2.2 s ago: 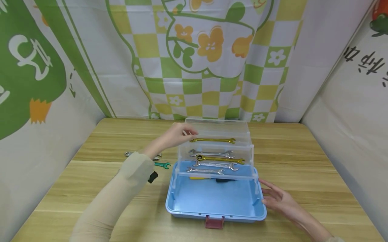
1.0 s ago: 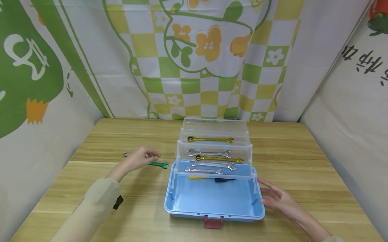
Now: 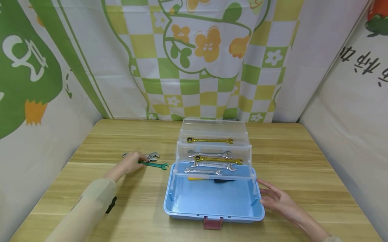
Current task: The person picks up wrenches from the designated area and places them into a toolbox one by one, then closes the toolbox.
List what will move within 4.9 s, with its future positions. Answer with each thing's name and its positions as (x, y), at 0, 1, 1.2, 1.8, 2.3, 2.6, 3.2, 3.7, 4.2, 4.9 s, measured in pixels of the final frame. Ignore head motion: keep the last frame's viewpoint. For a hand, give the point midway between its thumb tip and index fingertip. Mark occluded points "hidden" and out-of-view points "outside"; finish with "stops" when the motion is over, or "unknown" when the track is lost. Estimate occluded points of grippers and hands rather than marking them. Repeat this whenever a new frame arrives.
green ratchet wrench: (150, 164) (150, 165) (149, 166) (149, 164) (150, 158) (150, 153) (156, 144) (169, 137) (183, 131) (202, 128)
left hand: (143, 162) (142, 163) (139, 165) (141, 165) (142, 160) (143, 155) (149, 147) (162, 139) (175, 133) (194, 131)

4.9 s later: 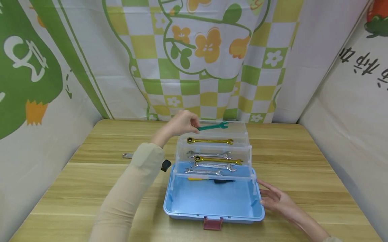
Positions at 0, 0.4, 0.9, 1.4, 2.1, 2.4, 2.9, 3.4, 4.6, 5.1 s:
green ratchet wrench: (202, 128) (211, 130) (217, 134) (220, 139) (222, 144) stops
left hand: (194, 131) (202, 132) (208, 136) (211, 140) (214, 144) (214, 144) (214, 144) (214, 143) (213, 141) (204, 136)

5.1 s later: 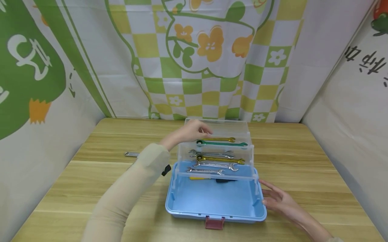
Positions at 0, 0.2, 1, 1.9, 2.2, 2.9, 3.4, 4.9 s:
silver adjustable wrench: (132, 155) (132, 155) (132, 155) (132, 155) (132, 155) (147, 156) stops
left hand: (206, 135) (200, 134) (170, 136) (149, 147) (146, 150) (142, 154) (143, 155) (141, 157)

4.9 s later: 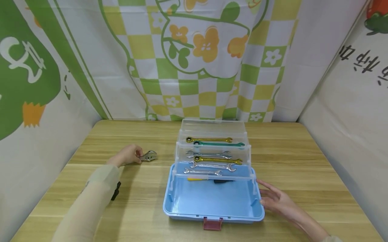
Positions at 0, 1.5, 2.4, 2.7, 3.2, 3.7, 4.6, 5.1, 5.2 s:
silver adjustable wrench: (142, 158) (146, 147) (163, 129) (174, 125) (188, 123) (200, 124) (210, 127) stops
left hand: (138, 159) (142, 149) (160, 130) (169, 125) (183, 123) (194, 123) (205, 128) stops

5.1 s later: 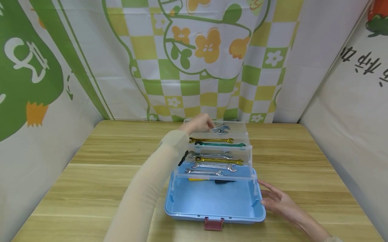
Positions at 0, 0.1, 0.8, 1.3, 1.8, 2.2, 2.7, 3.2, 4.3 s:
left hand: (207, 129) (207, 129) (208, 130) (208, 130) (207, 130) (203, 126) (195, 124) (177, 125) (168, 144)
right hand: (252, 188) (252, 188) (252, 188) (252, 188) (252, 188) (253, 189) (254, 184) (258, 166) (248, 150)

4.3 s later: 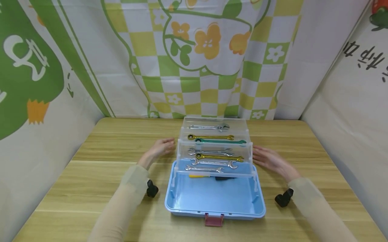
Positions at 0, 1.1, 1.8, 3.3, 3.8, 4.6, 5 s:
blue toolbox with clear lid: (215, 173) (215, 172) (215, 172) (216, 170) (217, 173) (216, 181) (217, 182)
left hand: (169, 141) (174, 143) (173, 140) (167, 140) (162, 138) (163, 154) (164, 161)
right hand: (248, 147) (244, 147) (244, 145) (254, 146) (260, 145) (260, 163) (259, 167)

